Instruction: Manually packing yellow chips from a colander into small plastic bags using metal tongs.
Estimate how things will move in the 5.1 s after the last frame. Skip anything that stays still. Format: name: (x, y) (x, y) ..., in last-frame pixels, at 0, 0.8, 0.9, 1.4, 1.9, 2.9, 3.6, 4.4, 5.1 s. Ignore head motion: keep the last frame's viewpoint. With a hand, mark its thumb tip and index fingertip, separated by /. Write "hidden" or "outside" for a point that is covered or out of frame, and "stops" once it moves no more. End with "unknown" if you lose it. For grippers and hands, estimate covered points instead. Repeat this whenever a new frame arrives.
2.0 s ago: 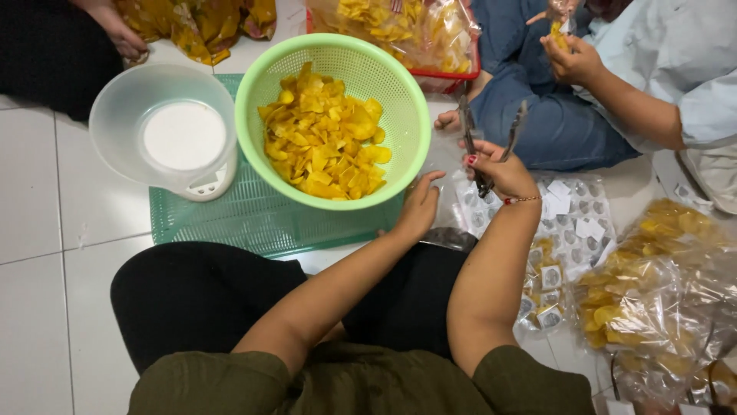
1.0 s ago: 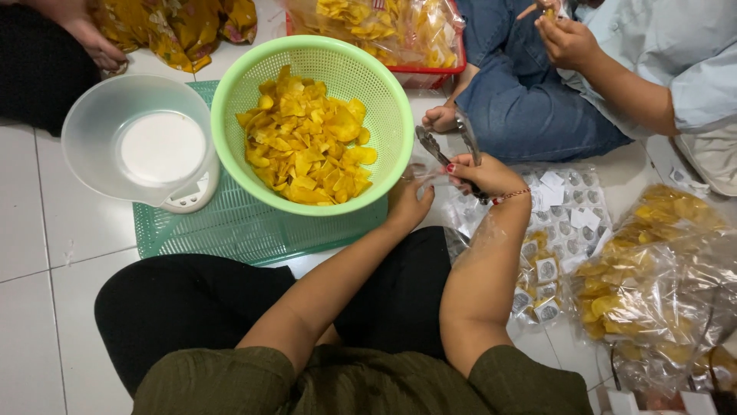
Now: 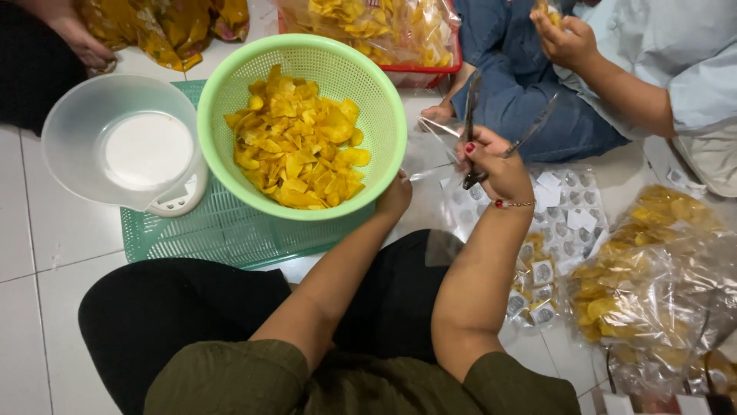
metal tongs: (489, 136) (414, 153) (377, 157) (342, 161) (359, 140) (357, 148) (334, 168) (320, 174) (290, 189)
small clear plastic bag: (432, 161) (352, 160) (321, 156) (274, 142) (299, 164) (295, 164) (304, 197) (295, 212) (290, 211)
left hand: (408, 181)/(404, 179) (334, 220)/(357, 210) (302, 200)/(327, 185) (270, 173)/(275, 167) (287, 197)/(309, 177) (281, 170)/(288, 176) (301, 207)/(298, 202) (308, 233)/(302, 227) (315, 233)/(306, 217)
right hand: (470, 146)/(462, 133) (394, 171)/(380, 130) (365, 177)/(351, 133) (334, 157)/(315, 134) (352, 147)/(337, 121) (338, 165)/(331, 134) (320, 194)/(311, 157) (317, 203)/(303, 167) (297, 229)/(280, 164)

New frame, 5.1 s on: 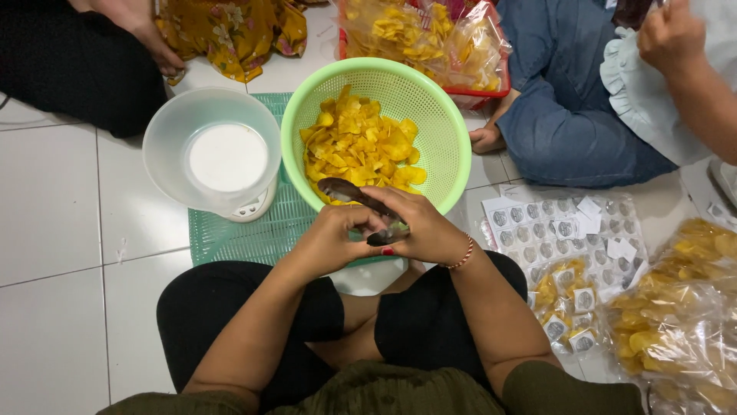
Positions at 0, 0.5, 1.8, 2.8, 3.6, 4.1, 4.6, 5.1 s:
metal tongs: (368, 210) (452, 167) (379, 188) (397, 223) (404, 225) (429, 247) (627, 325) (420, 127)
small clear plastic bag: (366, 231) (376, 198) (274, 246) (286, 197) (281, 188) (236, 176) (213, 159) (238, 165)
left hand: (389, 253)/(380, 237) (392, 275)/(389, 254) (336, 244)/(276, 182) (337, 222)/(282, 163) (319, 199)/(299, 159) (266, 188)/(251, 152) (240, 174)/(233, 144) (238, 166)/(239, 145)
right hand: (372, 247)/(362, 187) (413, 186)/(422, 150) (350, 234)/(368, 172) (395, 238)/(365, 223) (411, 244)/(371, 238) (433, 291)/(386, 283) (615, 355)/(521, 305) (417, 144)/(434, 140)

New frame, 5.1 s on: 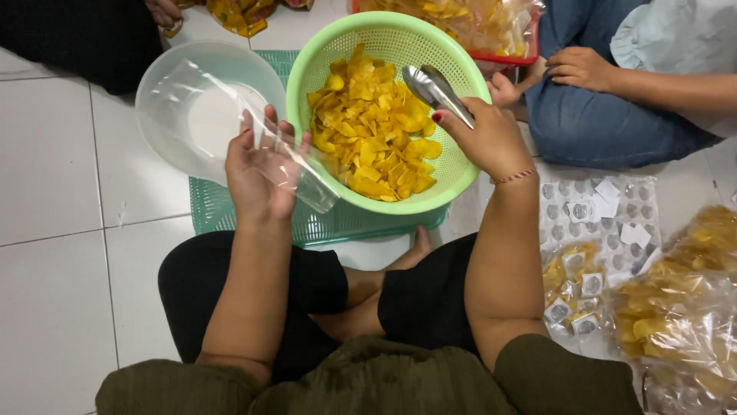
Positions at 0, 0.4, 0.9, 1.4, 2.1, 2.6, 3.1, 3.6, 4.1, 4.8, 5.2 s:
metal tongs: (443, 98) (448, 105) (456, 115) (451, 132) (455, 177) (451, 144) (413, 164) (411, 159) (384, 167) (398, 124) (367, 128)
small clear plastic bag: (248, 133) (251, 135) (248, 133) (245, 133) (247, 127) (226, 117) (236, 108) (238, 112) (260, 116) (240, 107) (289, 119)
large round yellow chip: (412, 120) (412, 120) (412, 120) (410, 144) (409, 177) (384, 126) (352, 159) (345, 149) (312, 146) (249, 114) (290, 118)
left hand: (248, 133)/(249, 111) (257, 137)/(253, 108) (257, 138)/(253, 108) (257, 134)/(253, 112) (271, 134)/(262, 110) (243, 115)/(229, 89) (276, 124)/(247, 81) (288, 132)/(255, 86) (293, 133)/(280, 92) (273, 115)/(279, 90) (310, 124)/(327, 105)
right hand: (440, 117)/(458, 113) (447, 129)/(464, 87) (461, 130)/(467, 109) (454, 141)/(460, 127) (460, 183)/(464, 178) (468, 162)/(461, 148) (435, 175)/(424, 170) (424, 168)/(421, 161) (400, 179)/(393, 165) (416, 158)/(404, 147) (368, 168)/(374, 138)

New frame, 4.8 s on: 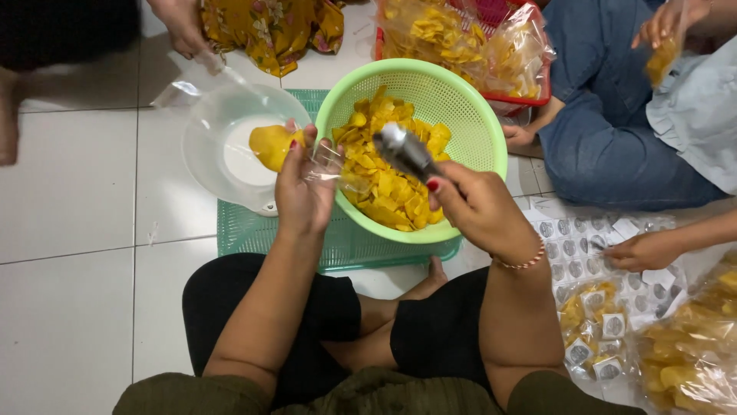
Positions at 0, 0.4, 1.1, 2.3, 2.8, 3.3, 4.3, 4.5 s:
metal tongs: (412, 157) (382, 160) (415, 154) (432, 148) (380, 172) (479, 112) (422, 148) (434, 138)
small clear plastic bag: (265, 138) (310, 150) (331, 159) (324, 149) (306, 166) (294, 166) (300, 165) (300, 165)
large round yellow chip: (274, 146) (310, 151) (325, 157) (316, 142) (281, 156) (271, 158) stops
left hand: (294, 145)/(301, 123) (328, 154)/(345, 136) (354, 164)/(351, 159) (337, 150)/(356, 149) (256, 139)/(269, 111) (243, 142)/(273, 129) (246, 142)/(267, 128) (247, 143)/(267, 128)
right hand: (428, 189)/(418, 177) (382, 196)/(389, 169) (404, 184)/(407, 152) (410, 174)/(419, 144) (373, 202)/(379, 168) (450, 141)/(497, 102) (421, 172)/(443, 152) (430, 156)/(458, 151)

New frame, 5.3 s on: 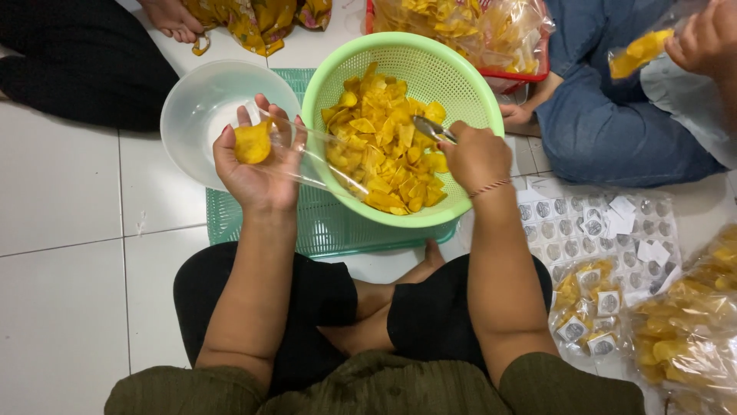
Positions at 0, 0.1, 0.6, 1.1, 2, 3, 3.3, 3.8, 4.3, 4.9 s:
metal tongs: (438, 131) (448, 129) (421, 183) (444, 144) (392, 144) (417, 123) (405, 136) (411, 132) (421, 173) (439, 148)
large round yellow chip: (252, 143) (251, 143) (262, 146) (258, 145) (251, 146) (260, 146) (261, 146) (259, 147) (263, 146) (267, 146)
small yellow chip: hidden (406, 107) (358, 161) (290, 142) (279, 143) (287, 146) (288, 147) (286, 146) (288, 147) (293, 147)
small yellow chip: hidden hidden hidden hidden hidden hidden hidden (370, 120) (357, 158) (312, 155)
left hand: (224, 127)/(239, 112) (224, 126)/(237, 112) (236, 132)/(243, 115) (235, 130)/(247, 115) (225, 130)/(243, 119) (239, 130)/(256, 123) (240, 129)/(257, 122) (237, 129)/(254, 121) (241, 130)/(254, 121) (247, 132)/(260, 120)
right hand: (440, 144)/(453, 140) (455, 143)/(461, 138) (447, 198)/(436, 179) (454, 168)/(458, 151) (404, 153)/(409, 144) (429, 143)/(437, 128) (415, 150)/(422, 141) (423, 145)/(422, 132) (437, 193)/(439, 166) (451, 180)/(462, 143)

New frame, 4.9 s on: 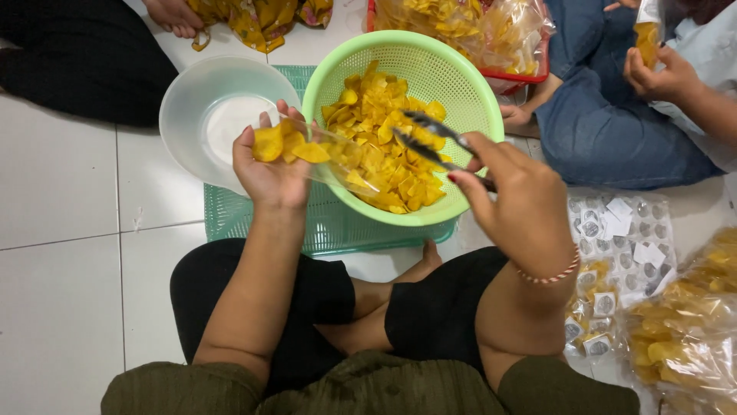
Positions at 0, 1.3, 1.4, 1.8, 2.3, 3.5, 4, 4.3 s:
metal tongs: (440, 145) (429, 135) (436, 130) (433, 154) (414, 171) (437, 130) (431, 174) (420, 160)
small yellow chip: hidden (404, 128) (406, 116) (373, 138) (346, 154) (308, 169) stops
right hand: (452, 177)/(463, 141) (441, 143)/(446, 148) (447, 142)/(449, 144) (455, 175)/(444, 153) (434, 190)/(431, 163) (450, 142)/(455, 141) (455, 190)/(444, 162) (438, 180)/(436, 151)

